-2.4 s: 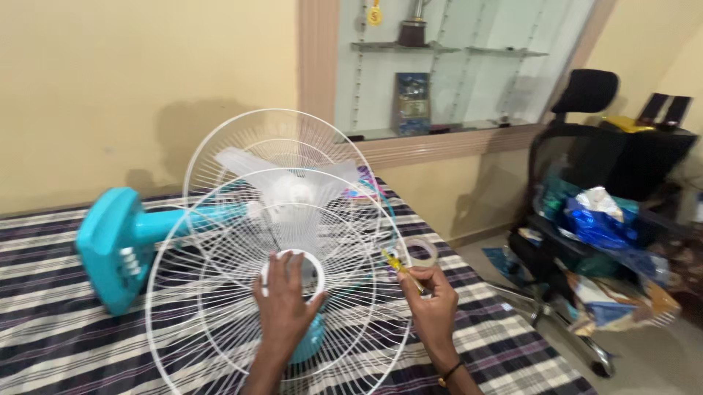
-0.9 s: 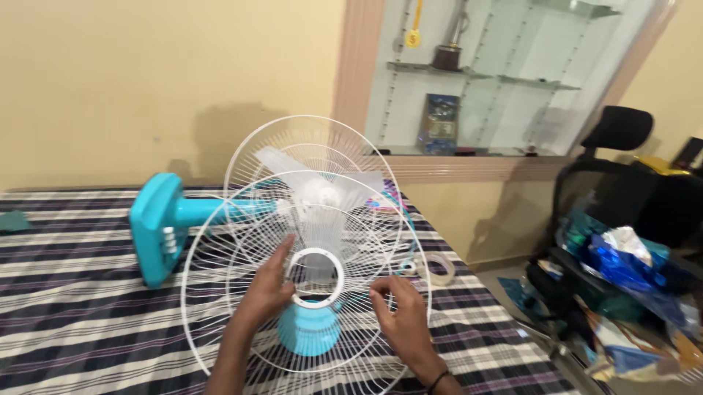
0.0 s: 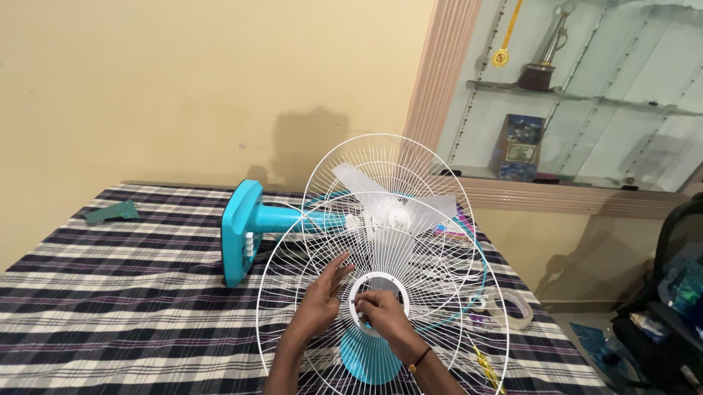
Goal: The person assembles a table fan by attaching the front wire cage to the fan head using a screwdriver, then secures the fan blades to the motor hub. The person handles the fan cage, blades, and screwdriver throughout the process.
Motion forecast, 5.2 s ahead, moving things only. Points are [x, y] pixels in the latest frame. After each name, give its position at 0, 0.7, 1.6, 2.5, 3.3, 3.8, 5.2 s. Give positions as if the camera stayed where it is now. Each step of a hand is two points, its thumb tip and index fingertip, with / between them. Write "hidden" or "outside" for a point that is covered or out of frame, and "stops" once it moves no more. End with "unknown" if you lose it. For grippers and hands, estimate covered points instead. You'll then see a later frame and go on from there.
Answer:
white wire front cage: [379, 304] [378, 302] [381, 305] [379, 304] [381, 304] [379, 303] [352, 278]
left hand: [332, 304]/[347, 252] [331, 304]/[344, 255] [324, 289]/[325, 245] [328, 283]/[327, 249] [329, 284]/[329, 252] [325, 290]/[334, 255] [387, 322]/[365, 262]
right hand: [358, 304]/[352, 306] [349, 307]/[350, 305] [335, 324]/[337, 314] [337, 322]/[340, 319] [336, 319]/[338, 317] [381, 296]/[379, 293] [483, 371]/[482, 364]

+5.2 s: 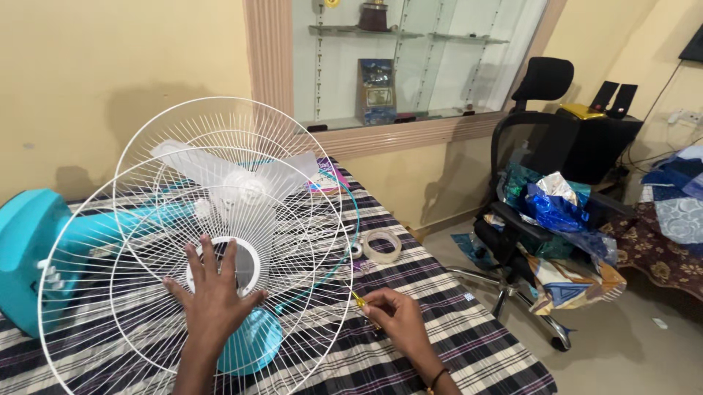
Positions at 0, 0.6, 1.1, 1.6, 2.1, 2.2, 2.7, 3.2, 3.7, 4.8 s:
white wire front cage: [218, 267] [216, 269] [221, 270] [237, 267] [258, 244] [265, 238] [274, 235] [279, 229] [253, 235] [119, 274]
round turquoise cap: [248, 341] [248, 341] [248, 341] [248, 341] [248, 341] [248, 341] [245, 338] [210, 321] [116, 288] outside
left hand: [269, 298]/[230, 244] [265, 298]/[220, 242] [269, 297]/[222, 241] [242, 281]/[208, 236] outside [49, 316]/[46, 309] [239, 334]/[211, 316] [184, 306]/[190, 310] [109, 303]/[110, 293] outside
right hand: [365, 310]/[363, 304] [358, 328]/[356, 322] [363, 289]/[366, 276] [346, 284]/[333, 289] [366, 278]/[348, 283] [370, 277]/[351, 282] [376, 277]/[356, 280] [378, 277]/[358, 279] [358, 284]/[339, 288] [265, 283]/[256, 292]

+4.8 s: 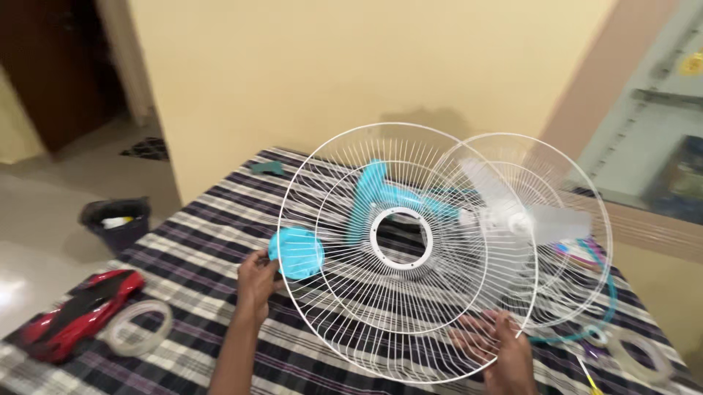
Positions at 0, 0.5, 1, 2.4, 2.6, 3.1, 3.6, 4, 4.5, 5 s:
white wire front cage: [402, 240] [326, 257] [337, 248] [270, 242] [250, 253] [248, 265] [246, 268] [247, 261] [257, 252] [257, 252]
round turquoise cap: [297, 253] [283, 288] [310, 308] [304, 298] stops
left hand: [280, 259]/[280, 253] [268, 287]/[268, 274] [298, 292]/[291, 277] [160, 285]/[160, 274] [142, 297]/[141, 282] [161, 294]/[149, 285] [171, 286]/[150, 286] [269, 272]/[256, 262] [363, 255]/[355, 240] [468, 270]/[469, 248]
right hand: [505, 313]/[486, 314] [428, 304]/[415, 310] [435, 299]/[418, 305] [373, 262]/[359, 270] [349, 258]/[343, 267] [343, 272]/[338, 272] [345, 261]/[343, 266] [362, 267]/[366, 258] [432, 279]/[428, 277] [538, 321]/[528, 316]

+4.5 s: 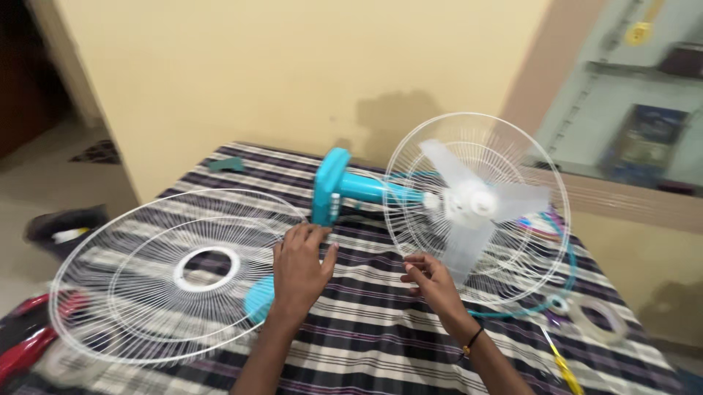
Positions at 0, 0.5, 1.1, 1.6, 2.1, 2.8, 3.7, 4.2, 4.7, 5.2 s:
translucent three-blade propeller: [478, 203] [478, 203] [478, 203] [478, 203] [478, 203] [473, 220] [462, 228] stops
left hand: [336, 246]/[328, 231] [442, 254]/[442, 232] [407, 255]/[379, 223] [405, 249]/[377, 230] [403, 255]/[398, 242] [378, 257]/[384, 240] [374, 244]/[364, 213] [431, 229]/[421, 203] [436, 249]/[422, 225] [443, 235]/[443, 223]
right hand: [408, 265]/[404, 262] [509, 296]/[499, 293] [507, 294]/[497, 290] [482, 292]/[515, 277] [486, 319]/[509, 303] [543, 286]/[572, 287] [528, 299]/[586, 288] [468, 292]/[485, 268] [488, 280]/[504, 264] [480, 256]/[509, 222]

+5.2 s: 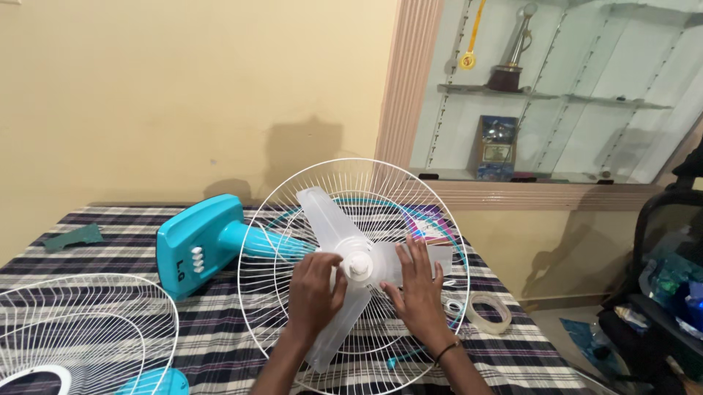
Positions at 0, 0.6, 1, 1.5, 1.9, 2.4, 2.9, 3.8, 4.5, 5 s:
left hand: [343, 272]/[340, 259] [364, 281]/[358, 257] [354, 293]/[347, 256] [361, 298]/[344, 267] [357, 298]/[348, 275] [345, 271]/[333, 264] [373, 273]/[348, 267] [376, 270]/[349, 271] [337, 245]/[337, 254] [333, 245]/[336, 249]
right hand: [381, 283]/[399, 244] [381, 287]/[404, 243] [387, 278]/[391, 230] [391, 271]/[399, 259] [390, 272]/[396, 248] [391, 265]/[389, 241] [391, 260]/[386, 235] [393, 259]/[387, 232] [375, 268]/[358, 249] [359, 278]/[366, 259]

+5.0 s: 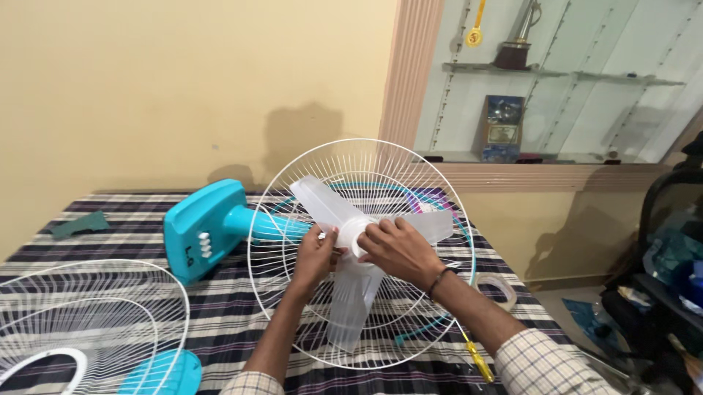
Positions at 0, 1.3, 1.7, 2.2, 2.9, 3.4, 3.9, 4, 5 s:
left hand: [335, 229]/[339, 233] [333, 233]/[334, 239] [330, 237]/[333, 244] [328, 243]/[332, 243] [328, 245]/[332, 247] [327, 247]/[331, 249] [329, 246]/[332, 251] [329, 246]/[333, 252] [323, 239]/[317, 247]
right hand: [362, 261]/[369, 242] [350, 238]/[372, 245] [363, 258]/[383, 243] [386, 257]/[355, 236] [371, 257]/[362, 244] [371, 258]/[361, 241] [370, 259]/[364, 243] [370, 257]/[365, 242] [367, 258]/[375, 233]

